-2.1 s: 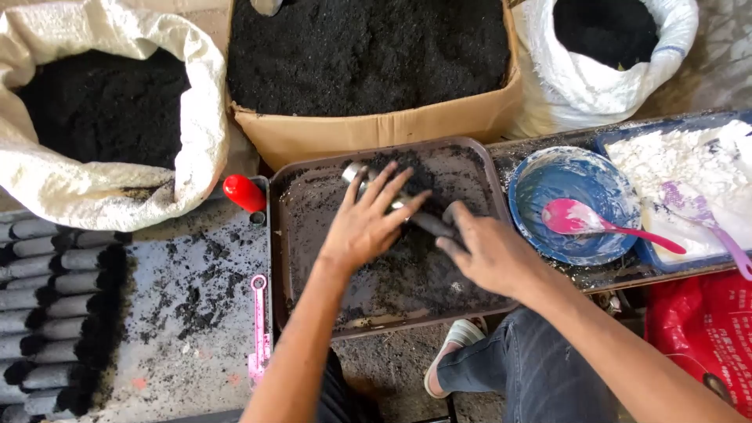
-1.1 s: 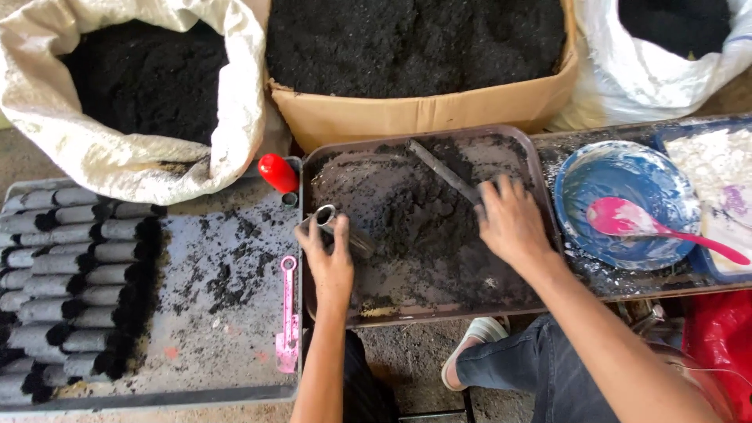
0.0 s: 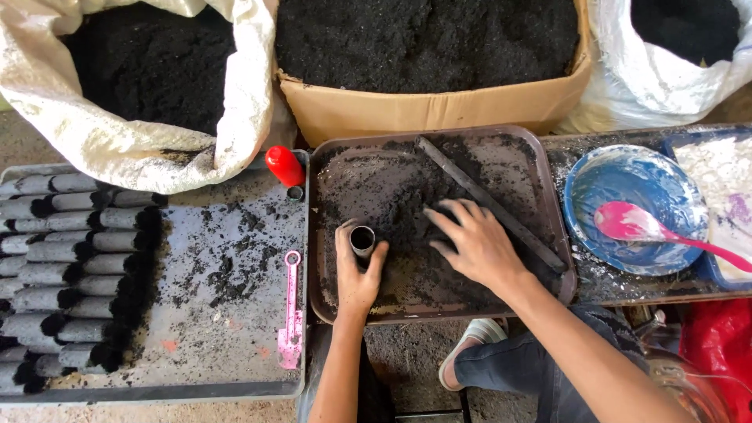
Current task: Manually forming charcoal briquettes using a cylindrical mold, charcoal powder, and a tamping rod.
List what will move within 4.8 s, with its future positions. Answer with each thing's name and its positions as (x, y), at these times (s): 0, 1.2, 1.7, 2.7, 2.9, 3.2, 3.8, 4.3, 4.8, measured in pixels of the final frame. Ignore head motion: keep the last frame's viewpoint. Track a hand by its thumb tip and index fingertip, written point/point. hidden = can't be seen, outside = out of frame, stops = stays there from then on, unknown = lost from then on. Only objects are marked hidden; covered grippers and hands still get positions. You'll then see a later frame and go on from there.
steel cylindrical mold: (363, 243) (361, 243) (361, 243) (339, 223) (337, 236) (319, 252) (342, 231) (406, 187) (402, 184)
pile of damp charcoal mixture: (411, 214) (423, 216) (423, 216) (423, 216) (423, 216) (434, 213) (414, 216) (445, 210) (443, 223)
left hand: (383, 242)/(365, 227) (376, 239)/(363, 232) (375, 243)/(361, 231) (372, 222)/(338, 207) (357, 240)/(317, 233) (338, 255)/(299, 251) (356, 236)/(332, 238) (443, 208)/(396, 186) (471, 248)/(474, 221)
right hand: (435, 244)/(429, 217) (476, 259)/(476, 245) (358, 241)/(350, 223) (476, 226)/(478, 207) (449, 252)/(449, 210) (366, 252)/(377, 190) (392, 228)/(396, 217) (466, 216)/(469, 201) (627, 158)/(647, 137)

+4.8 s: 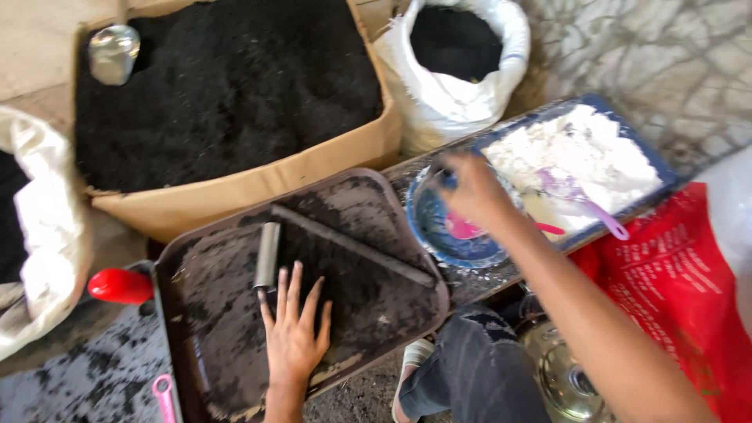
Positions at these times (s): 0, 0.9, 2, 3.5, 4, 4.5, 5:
pile of damp charcoal mixture: (329, 276) (329, 276) (329, 276) (329, 276) (295, 284) stops
pinch of white powder: hidden (502, 164) (490, 142) (293, 283) (286, 283) (290, 261) (285, 272)
left hand: (329, 305)/(323, 279) (347, 311)/(340, 283) (322, 299)/(316, 279) (247, 304)/(232, 293) (247, 304)/(241, 295) (243, 307)/(241, 296) (253, 303)/(247, 294)
right hand: (425, 181)/(437, 158) (524, 174)/(515, 168) (489, 145)/(488, 136) (321, 275)/(301, 266) (284, 327)/(307, 256) (295, 305)/(285, 282) (297, 321)/(285, 290)

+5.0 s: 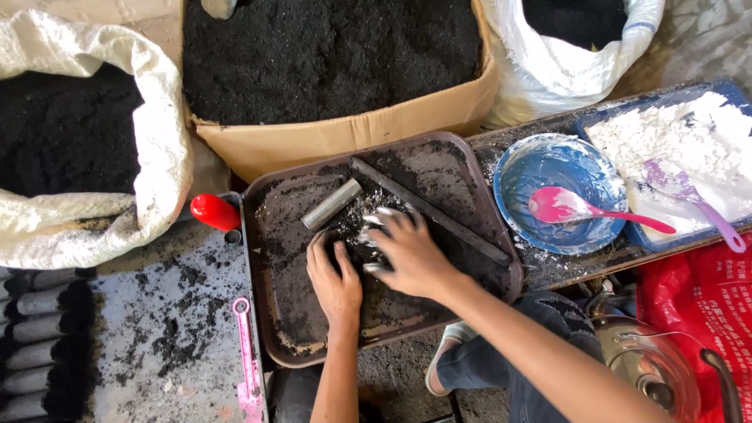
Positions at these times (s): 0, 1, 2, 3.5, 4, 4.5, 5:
pile of damp charcoal mixture: (364, 241) (360, 249) (382, 238) (345, 242) (345, 237) (394, 235) (392, 237)
pinch of white powder: (370, 223) (355, 245) hidden hidden hidden hidden hidden
left hand: (338, 247)/(331, 238) (335, 244)/(331, 231) (428, 276)/(392, 215) (333, 261)/(316, 239) (336, 253)/(318, 239) (416, 251)/(381, 206) (396, 229)/(384, 227)
right hand: (374, 272)/(366, 241) (352, 259)/(338, 229) (418, 253)/(422, 233) (348, 263)/(347, 241) (350, 258)/(339, 234) (432, 240)/(435, 223) (403, 271)/(412, 228)

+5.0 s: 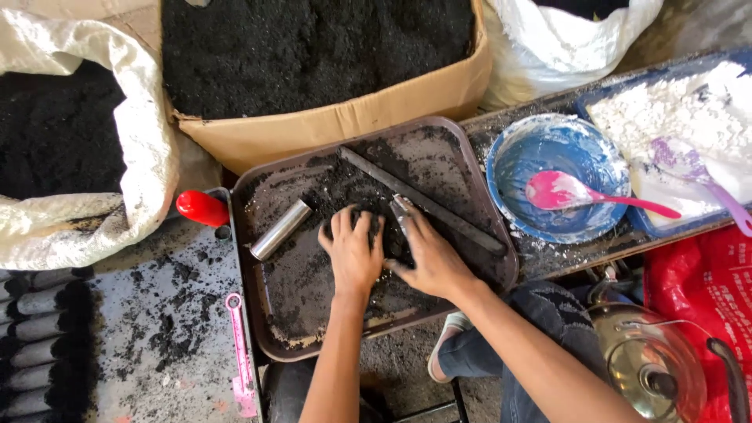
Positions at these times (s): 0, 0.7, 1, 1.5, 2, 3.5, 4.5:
dark tamping rod: (422, 200) (422, 200) (422, 200) (422, 200) (422, 200) (417, 202) (353, 165)
pile of damp charcoal mixture: (382, 229) (358, 228) (356, 227) (351, 229) (352, 226) (360, 223) (360, 223)
left hand: (384, 222)/(372, 220) (362, 251)/(335, 222) (359, 251)/(335, 223) (355, 251)/(336, 228) (339, 255)/(331, 229) (354, 251)/(318, 227) (340, 248)/(314, 226)
right hand: (390, 266)/(398, 222) (373, 275)/(382, 253) (376, 266)/(378, 242) (348, 250)/(360, 216) (367, 308)/(358, 236) (411, 210)/(420, 192) (411, 188)/(427, 177)

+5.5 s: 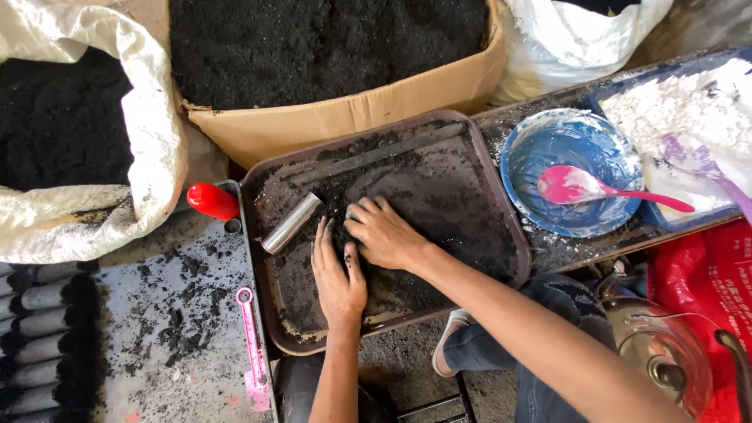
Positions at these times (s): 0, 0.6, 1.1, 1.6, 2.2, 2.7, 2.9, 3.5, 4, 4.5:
pile of damp charcoal mixture: (353, 229) (373, 243) (345, 230) (342, 223) (362, 218) (370, 220) (372, 221) (406, 220) (414, 216) (397, 233)
left hand: (350, 246)/(332, 223) (347, 244)/(330, 221) (339, 250)/(328, 226) (337, 243)/(316, 226) (386, 225)/(324, 186) (363, 235)/(357, 227) (377, 224)/(362, 220) (439, 237)/(384, 183) (403, 226)/(405, 219) (386, 251)/(320, 216)
right hand: (364, 246)/(350, 229) (423, 289)/(423, 215) (363, 262)/(340, 226) (356, 256)/(333, 229) (415, 246)/(418, 211) (417, 243)/(421, 215) (419, 240)/(423, 214) (440, 223)/(430, 210) (443, 221)/(442, 208) (446, 224)/(440, 211)

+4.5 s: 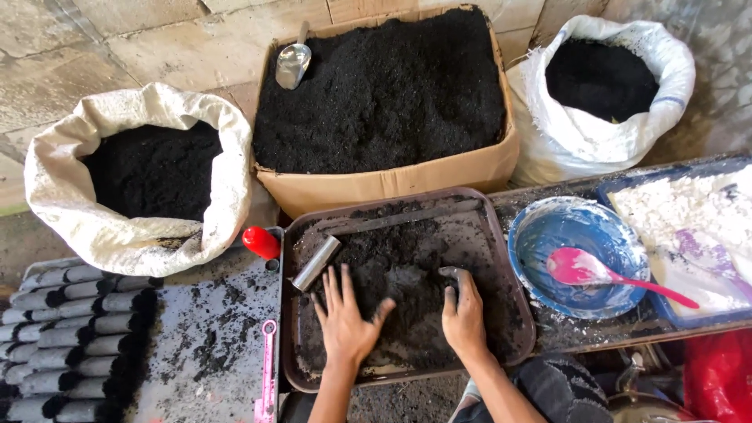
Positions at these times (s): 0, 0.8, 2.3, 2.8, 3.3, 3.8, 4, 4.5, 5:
pile of damp charcoal mixture: (407, 288) (431, 272) (378, 276) (420, 277) (423, 276) (385, 279) (387, 280) (382, 278) (409, 283)
left hand: (393, 301)/(343, 264) (436, 272)/(425, 275) (373, 297)/(353, 272) (434, 304)/(423, 263) (427, 267)/(414, 274) (379, 302)/(378, 283) (383, 303)/(376, 282) (380, 303)/(366, 282) (415, 316)/(385, 265)
right hand: (451, 286)/(447, 274) (456, 281)/(456, 273) (374, 281)/(379, 261) (472, 266)/(491, 260) (441, 278)/(451, 265) (378, 308)/(384, 254) (389, 301)/(386, 274) (387, 307)/(377, 281) (447, 274)/(448, 264)

